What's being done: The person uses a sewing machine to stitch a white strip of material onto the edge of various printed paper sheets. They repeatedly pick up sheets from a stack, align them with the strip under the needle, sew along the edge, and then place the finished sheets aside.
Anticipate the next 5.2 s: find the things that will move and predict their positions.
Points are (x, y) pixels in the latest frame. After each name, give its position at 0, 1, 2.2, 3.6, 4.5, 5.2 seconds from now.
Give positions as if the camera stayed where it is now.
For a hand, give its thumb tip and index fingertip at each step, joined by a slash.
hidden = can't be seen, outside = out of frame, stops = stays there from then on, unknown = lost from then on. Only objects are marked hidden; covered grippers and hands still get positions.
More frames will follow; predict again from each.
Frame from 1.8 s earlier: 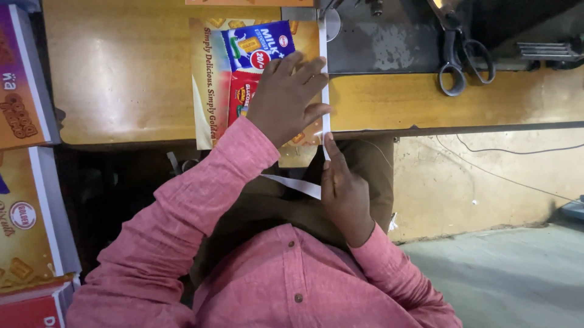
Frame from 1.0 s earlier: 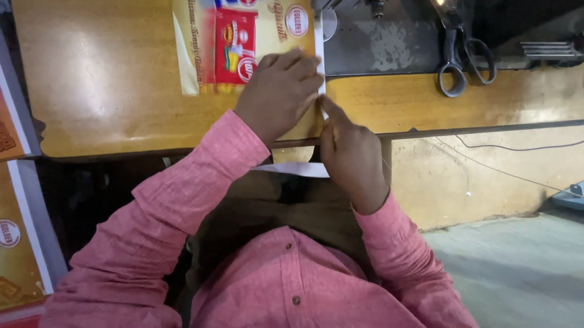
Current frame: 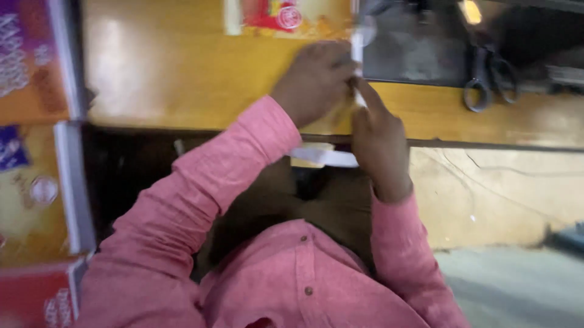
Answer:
red soy sauce advert sheet: (36, 300) outside (290, 107) (292, 115) (294, 81) (299, 69)
long white fabric strip: (360, 96) (349, 138) (357, 131) (355, 123) (354, 139) (352, 150)
left hand: (346, 85)/(351, 75) (84, 307)/(40, 308) (332, 90)/(332, 85) (357, 128)/(354, 100) (359, 95)/(356, 69) (357, 132)/(353, 109)
right hand: (365, 117)/(357, 81) (351, 159)/(358, 130) (358, 152)/(363, 125) (351, 166)/(354, 141) (355, 155)/(359, 127) (352, 170)/(355, 143)

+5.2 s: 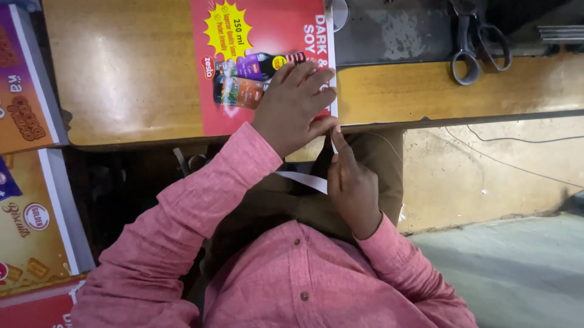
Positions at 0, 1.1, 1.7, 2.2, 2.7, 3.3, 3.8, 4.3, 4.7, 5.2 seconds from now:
red soy sauce advert sheet: (265, 62) (258, 8) (255, 19) (257, 22) (255, 22) (255, 22) (255, 22) hidden hidden hidden
long white fabric strip: (335, 138) (332, 69) (332, 116) (333, 111) (335, 117) (333, 108) stops
left hand: (338, 119)/(330, 96) (317, 53)/(322, 49) (331, 65)/(328, 64) (337, 87)/(333, 67) (337, 103)/(332, 87) (339, 119)/(329, 98) (340, 96)/(333, 69) (339, 117)/(333, 98) (338, 115)/(333, 94) (338, 113)/(333, 93)
right hand: (339, 159)/(337, 131) (339, 78)/(330, 54) (336, 134)/(336, 105) (337, 159)/(336, 127) (342, 169)/(340, 132) (339, 161)/(336, 132) (338, 150)/(337, 121) (338, 163)/(337, 135) (334, 161)/(336, 133) (333, 159)/(336, 130)

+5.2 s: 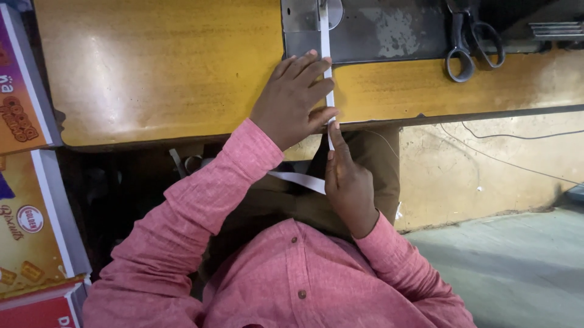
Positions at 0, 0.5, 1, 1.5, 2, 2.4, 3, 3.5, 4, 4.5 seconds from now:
long white fabric strip: (330, 103) (330, 116) (329, 108) (329, 103) (331, 95) (332, 91) (333, 69) (332, 55) (339, 58) (335, 47)
black-handled scissors: (466, 26) (466, 26) (466, 26) (466, 26) (466, 26) (466, 26) (456, 35) (455, 38) (410, 34) outside
left hand: (336, 111)/(331, 91) (333, 89)/(331, 72) (333, 92)/(331, 74) (330, 104)/(326, 94) (331, 79)/(329, 62) (331, 71)/(330, 51) outside outside outside outside
right hand: (332, 157)/(334, 128) (337, 142)/(334, 114) (334, 155)/(333, 123) (335, 156)/(333, 127) (342, 134)/(336, 103) (339, 129)/(336, 99) (463, 73)/(473, 48) (450, 73)/(453, 72) (422, 78)/(438, 69) (392, 13)/outside

